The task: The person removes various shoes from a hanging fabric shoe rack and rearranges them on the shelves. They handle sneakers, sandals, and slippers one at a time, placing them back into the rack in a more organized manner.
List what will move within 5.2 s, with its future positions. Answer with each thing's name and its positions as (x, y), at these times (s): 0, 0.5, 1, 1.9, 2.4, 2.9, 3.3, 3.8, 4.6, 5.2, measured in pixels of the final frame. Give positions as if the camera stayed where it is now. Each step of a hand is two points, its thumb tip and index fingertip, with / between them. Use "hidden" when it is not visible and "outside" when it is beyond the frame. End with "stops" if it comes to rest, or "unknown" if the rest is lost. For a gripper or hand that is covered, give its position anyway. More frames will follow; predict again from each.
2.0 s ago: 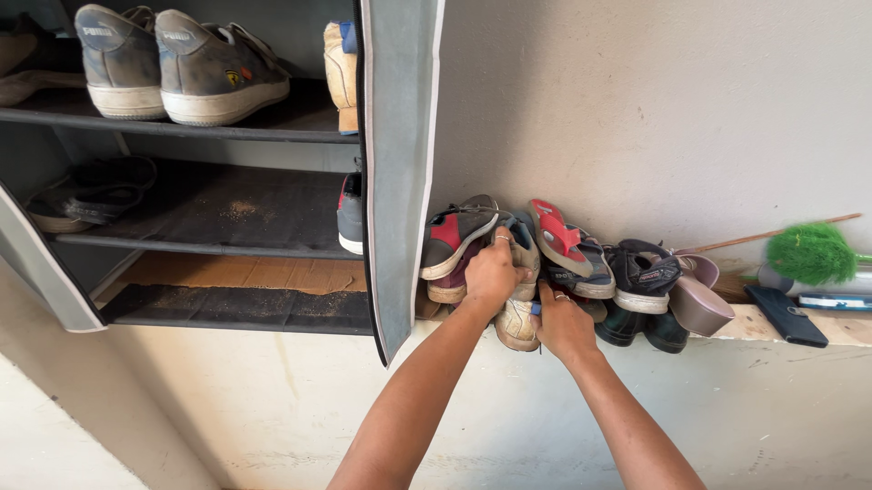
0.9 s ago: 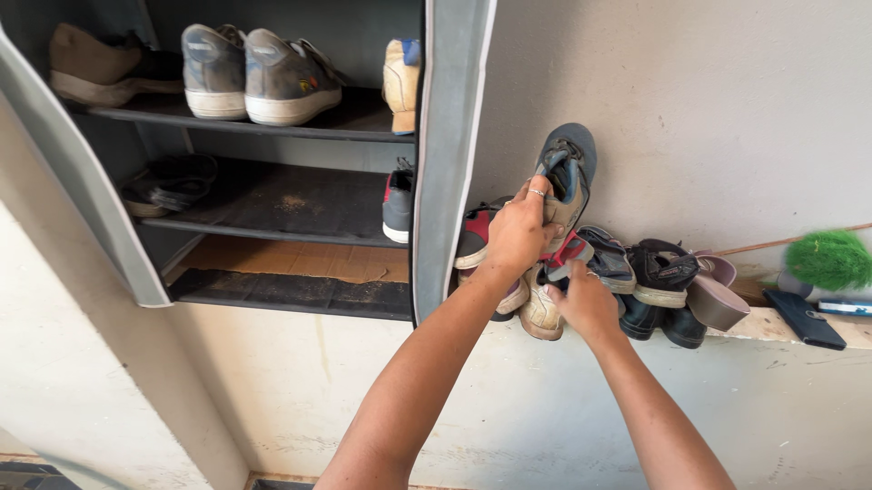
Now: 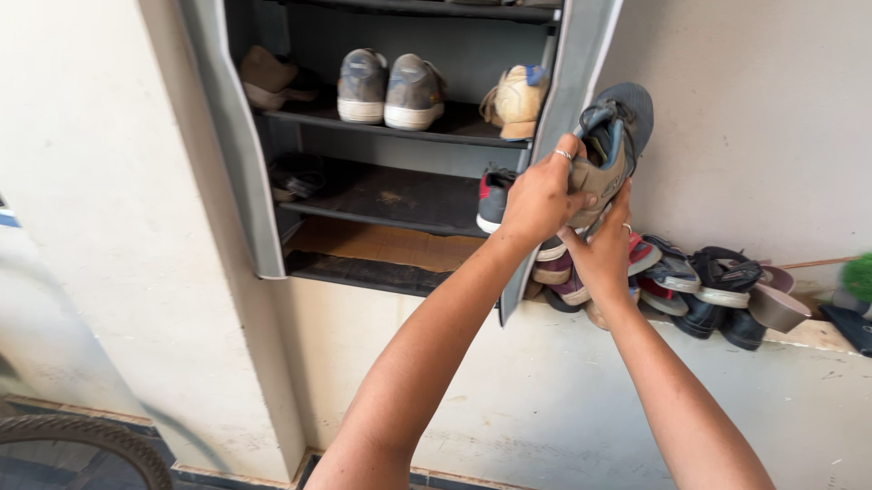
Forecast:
beige sneaker with blue lining: (606, 157) (470, 139) (338, 127) (275, 86) (297, 86) (312, 81) (320, 86) (318, 87) (311, 87) (303, 88)
brownish beige sneaker: (272, 79) (272, 79) (272, 79) (272, 79) (272, 79) (272, 79) (292, 76) (308, 84) (288, 77) (285, 82)
left hand: (592, 200)/(575, 152) (468, 181)/(440, 131) (347, 171)/(310, 125) (297, 111)/(264, 79) (319, 99)/(294, 68) (331, 86)/(310, 54) (305, 100)/(281, 54) (320, 112)/(290, 53) (308, 104)/(274, 44) (305, 108)/(269, 55)
right hand: (552, 225)/(632, 179) (431, 216)/(511, 160) (325, 211)/(395, 155) (323, 157)/(328, 112) (335, 132)/(345, 95) (321, 117)/(347, 73) (333, 114)/(362, 80) (327, 104)/(348, 56) (319, 118)/(340, 58) (314, 128)/(328, 64)

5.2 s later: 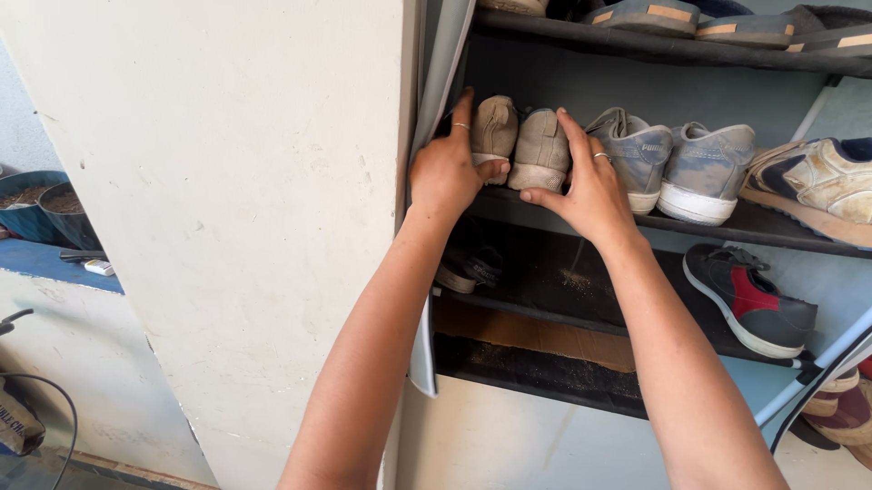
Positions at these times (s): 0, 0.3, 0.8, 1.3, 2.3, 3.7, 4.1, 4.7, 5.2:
beige sneaker with blue lining: (540, 150) (537, 149) (531, 129) stops
left hand: (508, 170)/(464, 88) (502, 167)/(456, 103) (519, 183)/(477, 116) (571, 198)/(556, 117) (773, 269)/(778, 231) outside outside outside outside
right hand: (520, 201)/(564, 110) (535, 203)/(569, 123) (574, 209)/(583, 154) (633, 228)/(637, 178) outside outside outside outside outside

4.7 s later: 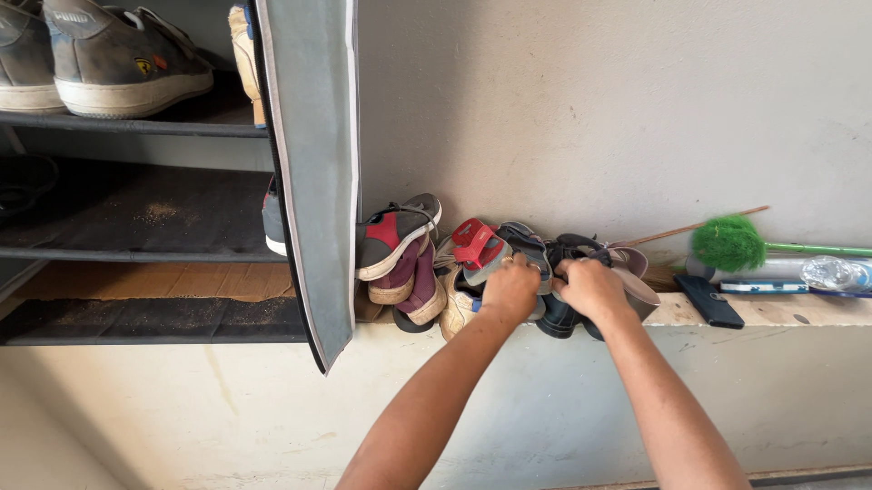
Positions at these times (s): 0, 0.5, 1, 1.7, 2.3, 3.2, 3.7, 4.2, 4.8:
blue-gray strap sandal: (526, 250) (526, 248) (529, 250) (539, 219) (543, 206) (417, 182) outside hidden outside
left hand: (524, 289)/(527, 275) (531, 292)/(533, 265) (519, 281)/(525, 258) (519, 255)/(530, 228) (516, 252)/(534, 219) (431, 263)/(463, 201) (180, 302)/(195, 220) outside outside
right hand: (554, 285)/(558, 275) (551, 282)/(552, 279) (549, 280)/(546, 278) (555, 253)/(548, 255) (562, 236)/(552, 240) (523, 217)/(513, 220) (315, 234)/(328, 236) outside/(37, 276) (35, 268)/(53, 273)

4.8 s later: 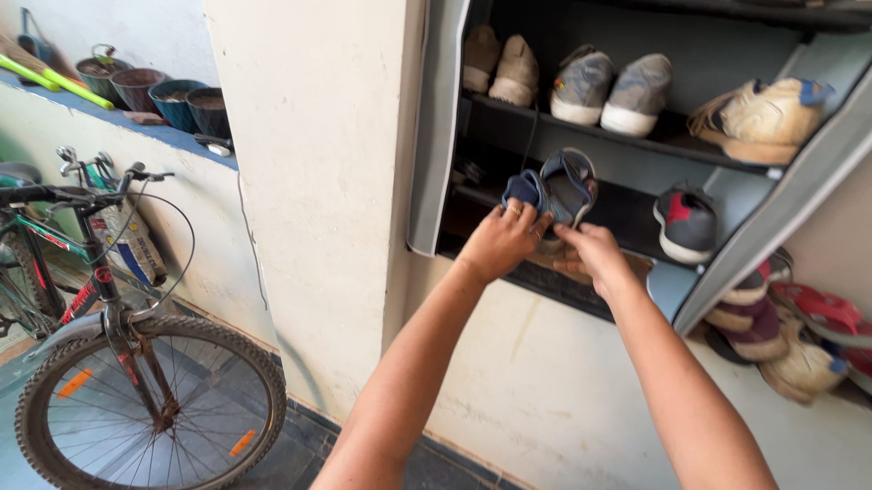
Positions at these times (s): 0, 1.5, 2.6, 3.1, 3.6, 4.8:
blue-gray strap sandal: (559, 193) (534, 195) (501, 184) stops
left hand: (528, 234)/(547, 210) (519, 207)/(518, 183) (466, 190)/(475, 167) (470, 187)/(468, 155) (462, 187)/(463, 152) (455, 181)/(462, 161)
right hand: (560, 226)/(554, 231) (526, 224)/(550, 209) (484, 202)/(513, 190) (493, 200)/(507, 186) (500, 210)/(505, 195) (505, 216)/(508, 193)

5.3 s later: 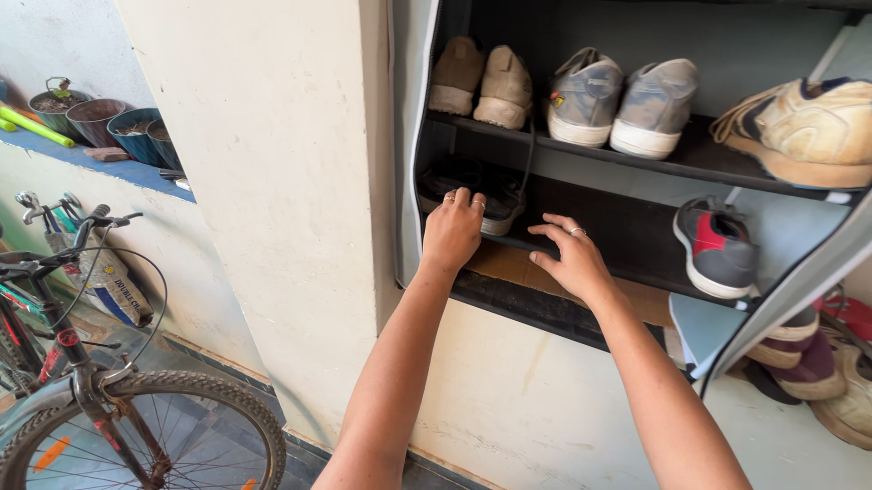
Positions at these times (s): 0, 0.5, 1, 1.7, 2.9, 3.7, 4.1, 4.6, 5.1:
red and gray flip-flop: (847, 313) (847, 313) (847, 313) (847, 313) (847, 313) (847, 313) (847, 313) (847, 313) outside
left hand: (469, 214)/(475, 199) (522, 239)/(530, 223) (591, 306)/(602, 292) (813, 386)/(825, 380) (865, 384)/outside (848, 369)/(849, 358) (856, 371)/(860, 359) outside outside
right hand: (532, 257)/(532, 231) (579, 287)/(578, 260) (647, 366)/(646, 336) (858, 455)/(860, 417) outside outside outside outside outside

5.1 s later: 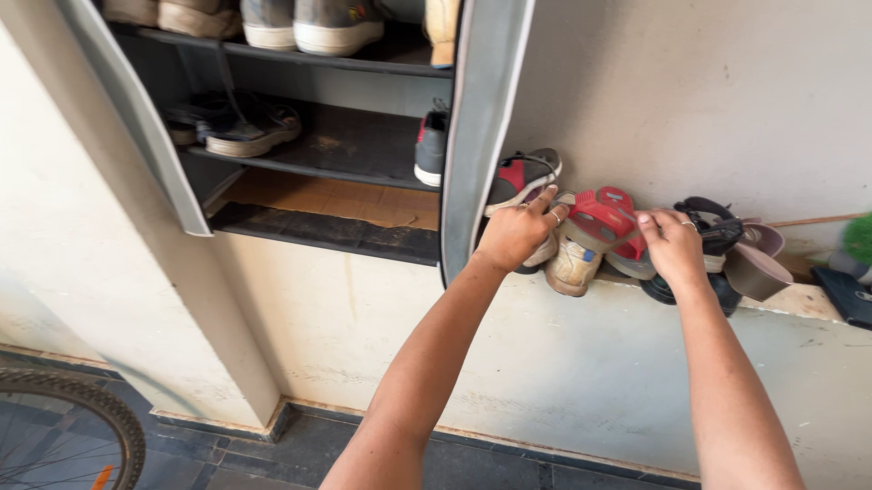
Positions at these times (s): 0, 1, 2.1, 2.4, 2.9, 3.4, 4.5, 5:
red and gray flip-flop: (602, 219) (452, 283) (308, 237) (309, 214) (299, 204) (280, 207) (265, 198) (260, 196)
left hand: (542, 223)/(562, 209) (372, 252)/(374, 223) (281, 256)/(276, 231) (282, 226)/(273, 206) (276, 210)/(271, 197) (268, 239)/(258, 205) (252, 232)/(247, 222) (245, 230)/(248, 224)
right hand: (641, 214)/(643, 211) (445, 252)/(441, 256) (309, 232)/(318, 226) (307, 232)/(318, 230) (302, 226)/(318, 215) (277, 227)/(301, 218) (261, 227)/(266, 220) (258, 227)/(274, 210)

